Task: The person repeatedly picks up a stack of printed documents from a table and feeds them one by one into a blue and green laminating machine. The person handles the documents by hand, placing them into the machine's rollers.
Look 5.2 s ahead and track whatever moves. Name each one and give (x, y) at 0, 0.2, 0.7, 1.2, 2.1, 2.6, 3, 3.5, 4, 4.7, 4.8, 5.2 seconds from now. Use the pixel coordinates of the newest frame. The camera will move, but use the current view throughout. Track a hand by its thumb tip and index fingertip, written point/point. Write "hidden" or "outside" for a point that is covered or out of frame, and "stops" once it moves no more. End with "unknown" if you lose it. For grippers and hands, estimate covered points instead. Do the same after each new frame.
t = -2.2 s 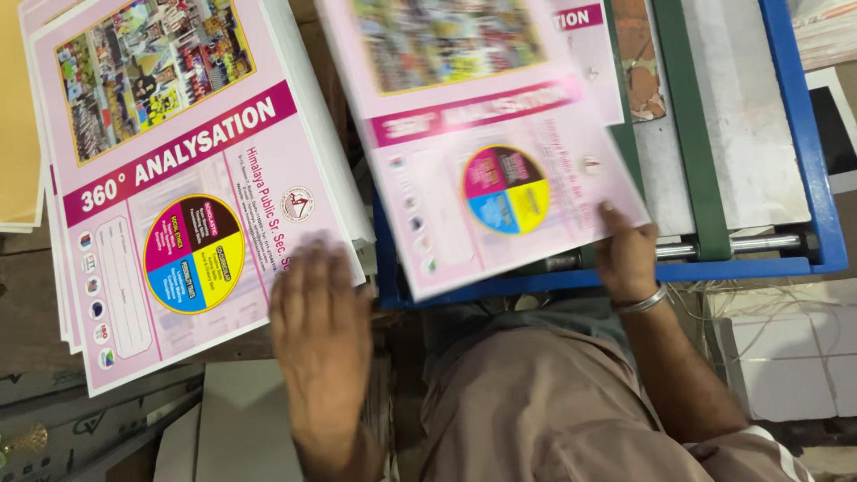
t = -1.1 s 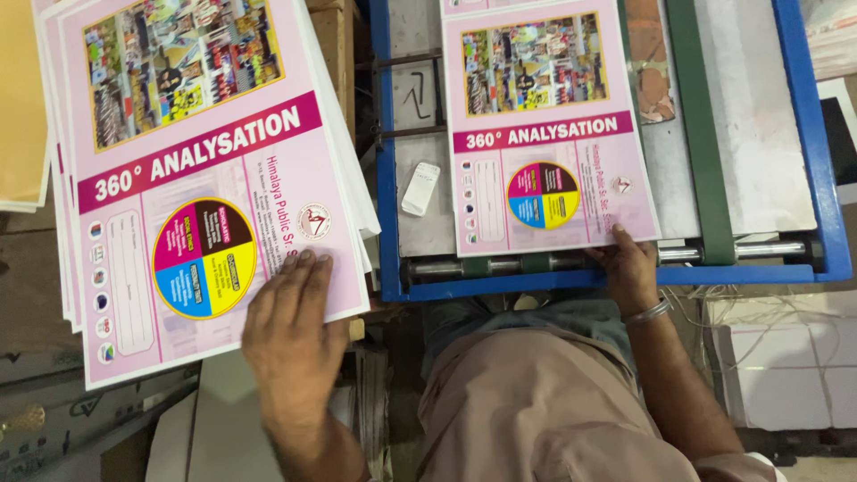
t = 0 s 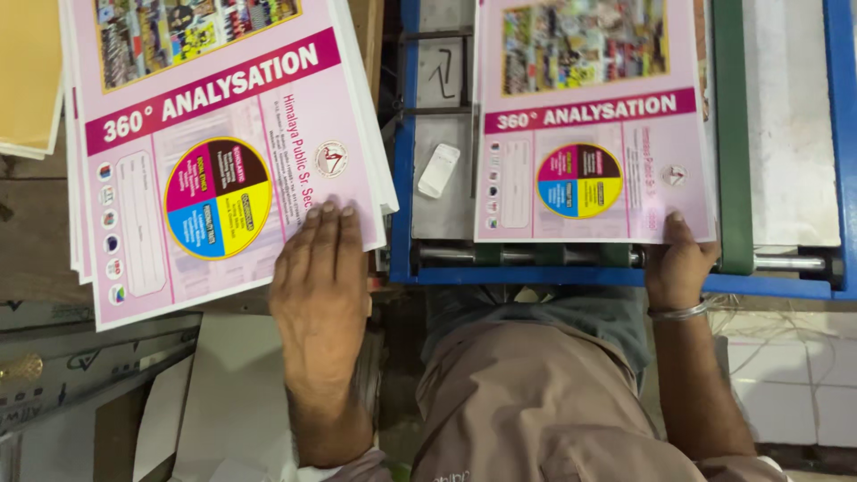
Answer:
pink printed sheet: (592, 110) (587, 156) (571, 146) (565, 83) (565, 83) (565, 83) hidden hidden hidden hidden hidden hidden
pink printed sheet: (214, 96) (225, 102) (223, 101) (219, 107) (589, 122) (567, 164) (570, 109) outside outside outside outside hidden
pink printed sheet: hidden hidden hidden (345, 209) (208, 78) (216, 89) (216, 90) (343, 94) (580, 97) (582, 129) (586, 119) (582, 59)
pink printed sheet: hidden hidden hidden hidden hidden hidden hidden (115, 125) (188, 78) (206, 96) (214, 100) (196, 106)
left hand: (354, 247)/(345, 211) (362, 255)/(350, 224) (345, 253)/(334, 228) (292, 289)/(288, 229) (311, 245)/(312, 210) (313, 246)/(304, 218) (320, 271)/(314, 218) (481, 289)/(475, 232) (328, 237)/(316, 194) (325, 249)/(323, 216) (331, 257)/(329, 221) (248, 269)/(240, 220)
right hand: (672, 217)/(684, 197) (667, 260)/(675, 244) (651, 249)/(653, 237) (625, 229)/(616, 218) (671, 225)/(681, 208) (651, 274)/(656, 261) (651, 217)/(642, 222) (520, 281)/(488, 243) (663, 212)/(675, 191) (648, 252)/(650, 241) (647, 237)/(648, 225) (608, 241)/(595, 230)

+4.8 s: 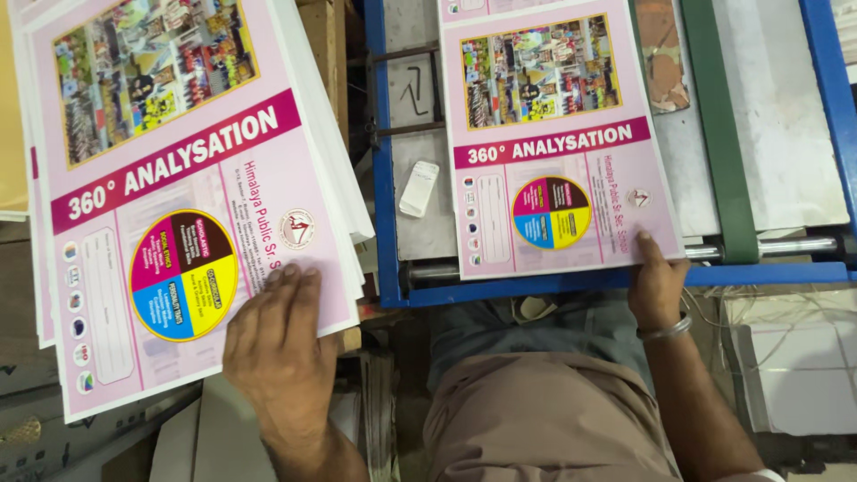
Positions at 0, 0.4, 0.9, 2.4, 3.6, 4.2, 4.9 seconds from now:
pink printed sheet: (552, 142) (526, 102) (526, 102) hidden hidden hidden hidden
pink printed sheet: (177, 163) (158, 174) (376, 126) (537, 93) (537, 93) (537, 93) hidden
pink printed sheet: hidden (298, 237) (298, 237) (133, 186) (559, 183) (546, 118) (486, 58)
pink printed sheet: hidden hidden hidden (312, 266) (164, 164) (171, 173) (336, 146)
left hand: (315, 302)/(309, 267) (228, 331)/(213, 284) (469, 343)/(438, 291) (266, 357)/(245, 304) (320, 311)/(304, 269) (334, 325)/(303, 269) (512, 347)/(484, 279)
right hand: (642, 232)/(641, 219) (601, 242)/(588, 232) (553, 243)/(550, 204) (579, 245)/(567, 236) (657, 286)/(659, 271) (634, 216)/(632, 204) (532, 266)/(512, 225)

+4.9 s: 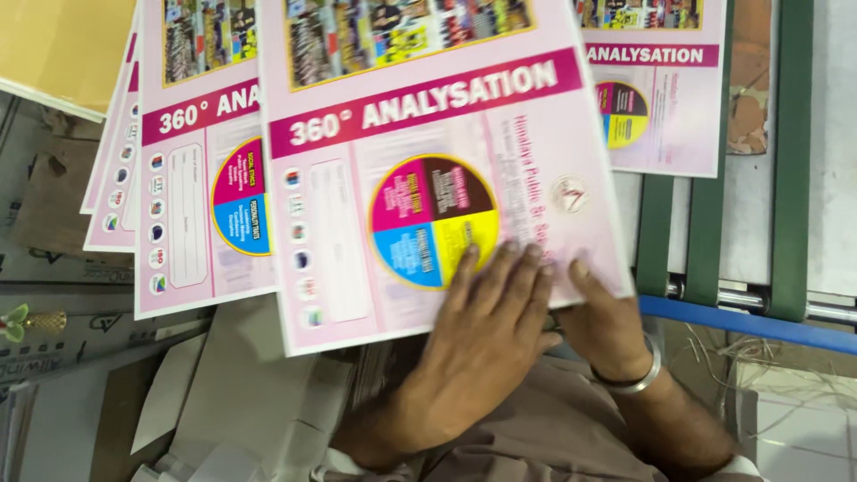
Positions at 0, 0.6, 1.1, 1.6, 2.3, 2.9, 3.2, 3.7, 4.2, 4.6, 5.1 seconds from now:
pink printed sheet: (428, 107) (643, 179) (617, 166) (622, 103) (622, 103) (622, 103) (622, 103) hidden hidden hidden hidden
pink printed sheet: (204, 134) (285, 86) (282, 101) (285, 101) (612, 144) (617, 192) (616, 152) (636, 24) stops
pink printed sheet: hidden hidden hidden (130, 153) (130, 153) (269, 65) (281, 74) (332, 92) (564, 126) (632, 188) (641, 163)
pink printed sheet: hidden hidden hidden hidden hidden hidden (129, 110) (129, 110) (129, 110) (271, 70) (294, 62)
left hand: (551, 340)/(542, 267) (396, 255)/(388, 221) (373, 259)/(376, 220) (365, 277)/(367, 225) (389, 226)/(352, 177) (322, 251)/(336, 204) (377, 255)/(363, 203) (435, 266)/(446, 209) (376, 243)/(340, 189) (384, 232)/(376, 204) (390, 237)/(373, 196)
right hand: (583, 270)/(570, 227) (719, 294)/(734, 275) (691, 275)/(702, 262) (642, 256)/(635, 238) (700, 258)/(713, 238) (692, 320)/(693, 315) (689, 263)/(695, 265) (618, 276)/(600, 240) (705, 245)/(717, 212) (719, 313)/(731, 291) (704, 285)/(714, 270)

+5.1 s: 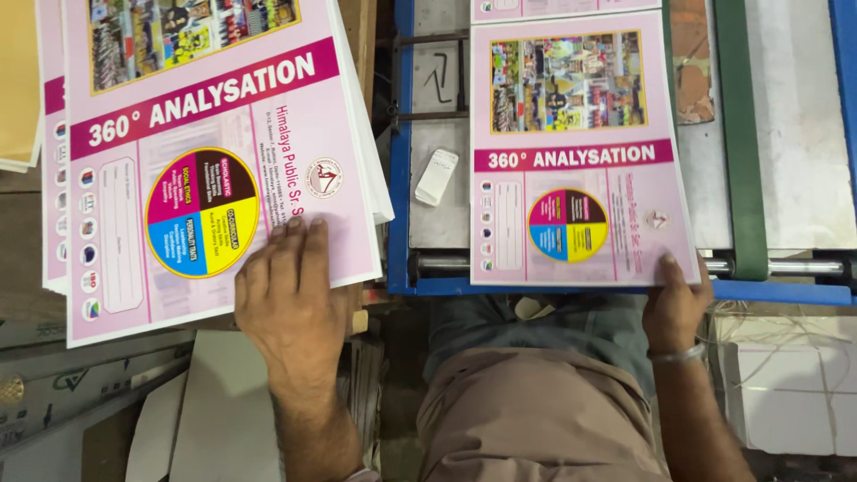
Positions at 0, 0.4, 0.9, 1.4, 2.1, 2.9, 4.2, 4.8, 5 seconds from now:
pink printed sheet: (573, 155) (557, 111) (557, 111) (557, 111) (557, 111) hidden hidden hidden hidden
pink printed sheet: (205, 100) (193, 120) (379, 146) (596, 163) (566, 142) (558, 56) (558, 56) hidden hidden
pink printed sheet: hidden hidden (116, 177) (162, 119) (188, 111) (322, 141) (565, 129) (565, 49) (565, 49)
pink printed sheet: hidden hidden hidden hidden hidden (102, 142) (195, 105) (226, 118) (360, 120)
left hand: (343, 259)/(317, 221) (289, 279)/(283, 227) (482, 328)/(458, 273) (321, 201)/(295, 167) (314, 244)/(321, 232) (488, 315)/(468, 258) (346, 259)/(311, 233) (363, 291)/(355, 249) (521, 339)/(513, 281)
right hand: (668, 257)/(675, 241) (629, 247)/(616, 237) (569, 244)/(564, 206) (685, 267)/(696, 242) (647, 241)/(647, 234) (505, 271)/(493, 229) (638, 229)/(639, 218) (565, 263)/(540, 231) (532, 278)/(506, 239)

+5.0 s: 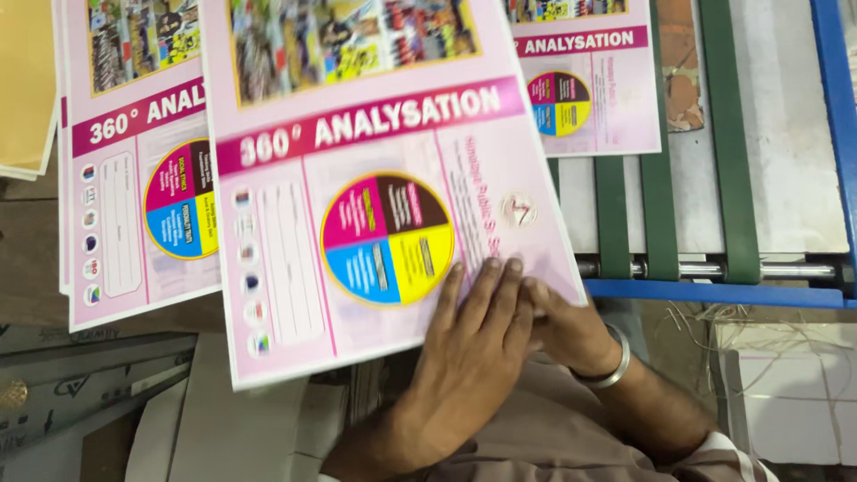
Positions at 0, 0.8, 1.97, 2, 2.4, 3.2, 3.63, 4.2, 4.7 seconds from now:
pink printed sheet: (371, 127) (570, 186) (589, 50) (589, 50) (589, 50) (589, 50) hidden hidden hidden
pink printed sheet: (141, 141) (210, 111) (366, 122) (375, 114) (570, 131) (572, 139) (561, 80) stops
pink printed sheet: hidden hidden (140, 144) (140, 144) (200, 104) (222, 119) (194, 116) (469, 117) (578, 176)
pink printed sheet: hidden hidden hidden hidden hidden hidden (328, 212) (328, 212) (213, 103)
left hand: (530, 342)/(522, 285) (343, 258)/(329, 243) (504, 333)/(489, 272) (508, 343)/(490, 278) (348, 254)/(323, 217) (327, 274)/(326, 238) (288, 291)/(277, 245) (388, 297)/(355, 249) (350, 270)/(332, 228)
right hand: (538, 282)/(512, 243) (660, 290)/(664, 277) (531, 265)/(517, 225) (533, 256)/(524, 219) (660, 228)/(671, 206) (644, 233)/(646, 220) (584, 248)/(569, 234) (620, 222)/(615, 204) (669, 292)/(672, 276)

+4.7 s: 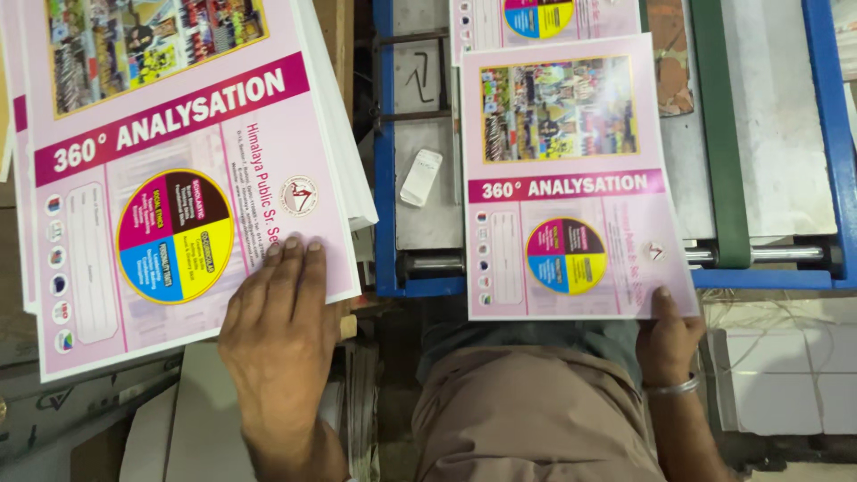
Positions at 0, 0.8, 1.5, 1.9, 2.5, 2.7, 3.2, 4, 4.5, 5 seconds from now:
pink printed sheet: (566, 185) outside outside outside outside outside hidden hidden hidden hidden
pink printed sheet: (171, 123) (171, 134) (427, 97) (578, 131) (554, 141) (551, 121) outside stops
pink printed sheet: hidden hidden (141, 172) (174, 132) (155, 126) (146, 121) (127, 136) (549, 139) (548, 144) (535, 76)
pink printed sheet: hidden hidden hidden hidden hidden hidden hidden (102, 119) (134, 81) (120, 95)
left hand: (334, 286)/(313, 243) (280, 302)/(269, 252) (425, 331)/(403, 288) (297, 292)/(286, 258) (303, 281)/(281, 251) (304, 284)/(281, 252) (257, 307)/(250, 258) (305, 282)/(245, 240) (270, 250)/(263, 226) (266, 315)/(246, 275)
right hand: (661, 288)/(664, 272) (617, 236)/(602, 228) (586, 217)/(586, 185) (663, 232)/(670, 212) (639, 237)/(648, 237) (621, 229)/(612, 225) (589, 268)/(574, 256) (647, 248)/(654, 228) (639, 246)/(646, 230) (622, 190)/(662, 183)

